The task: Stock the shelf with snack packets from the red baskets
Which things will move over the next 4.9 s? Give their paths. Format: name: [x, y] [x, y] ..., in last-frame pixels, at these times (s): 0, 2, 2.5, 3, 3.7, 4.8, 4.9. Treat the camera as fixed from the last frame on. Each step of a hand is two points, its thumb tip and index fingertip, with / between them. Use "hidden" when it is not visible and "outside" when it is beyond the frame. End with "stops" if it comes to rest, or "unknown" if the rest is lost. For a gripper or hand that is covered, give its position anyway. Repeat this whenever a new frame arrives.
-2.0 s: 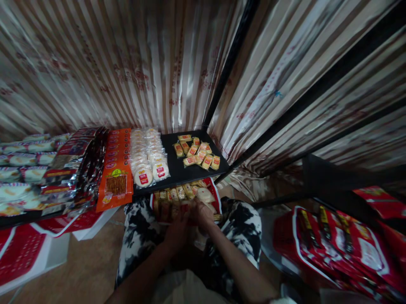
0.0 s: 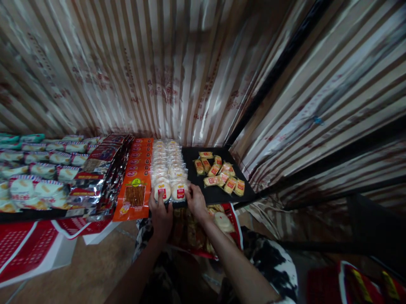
round white rice cracker packet with red label: hidden hidden [217, 238] [203, 231] [180, 221] [161, 190] [162, 190]
left hand: [169, 202]/[164, 191] [202, 246]/[209, 241] [203, 244]/[210, 241] [198, 229]/[198, 225] [173, 217]/[176, 211] [162, 198]/[154, 184] [162, 198]/[155, 183]

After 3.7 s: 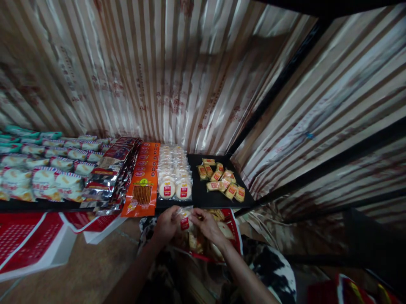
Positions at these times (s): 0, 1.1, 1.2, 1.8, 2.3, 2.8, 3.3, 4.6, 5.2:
round white rice cracker packet with red label: [185, 220] [167, 190] stops
round white rice cracker packet with red label: hidden hidden hidden [220, 237] [218, 241] [216, 243] [209, 240] [187, 196] [185, 192]
left hand: [179, 215]/[181, 211] [168, 198]/[162, 184] [168, 198]/[162, 184] [169, 197]/[163, 182] [176, 211]/[175, 200] [192, 247]/[198, 239] [200, 243]/[198, 231] [182, 210]/[186, 200] [183, 210]/[184, 198]
right hand: [189, 217]/[189, 218] [188, 199]/[189, 189] [187, 199]/[189, 190] [187, 197]/[190, 190] [218, 244]/[220, 236] [216, 245]/[213, 246] [217, 234]/[210, 235] [190, 196]/[189, 191] [190, 195]/[192, 190]

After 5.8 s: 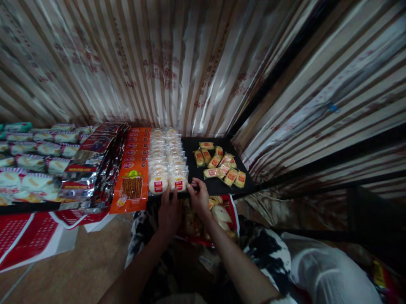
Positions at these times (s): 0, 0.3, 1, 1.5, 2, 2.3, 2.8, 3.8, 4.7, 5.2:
round white rice cracker packet with red label: hidden hidden [219, 222] [197, 220] [167, 203] [159, 196] [159, 186] stops
round white rice cracker packet with red label: hidden hidden hidden hidden hidden hidden hidden [221, 226] [223, 227] [193, 221]
left hand: [178, 204]/[178, 190] [181, 218]/[188, 206] [190, 237]/[197, 226] [194, 224]/[191, 213] [171, 210]/[156, 195] [168, 199]/[148, 187] [164, 191]/[151, 179] [167, 189]/[149, 178] [182, 232]/[189, 226] [192, 225]/[190, 217]
right hand: [190, 185]/[193, 180] [210, 207]/[208, 206] [219, 216]/[219, 216] [210, 213]/[209, 217] [176, 195]/[174, 199] [166, 189]/[164, 191] [184, 188]/[184, 184] [189, 197]/[186, 194] [224, 216]/[224, 214] [199, 215]/[196, 215]

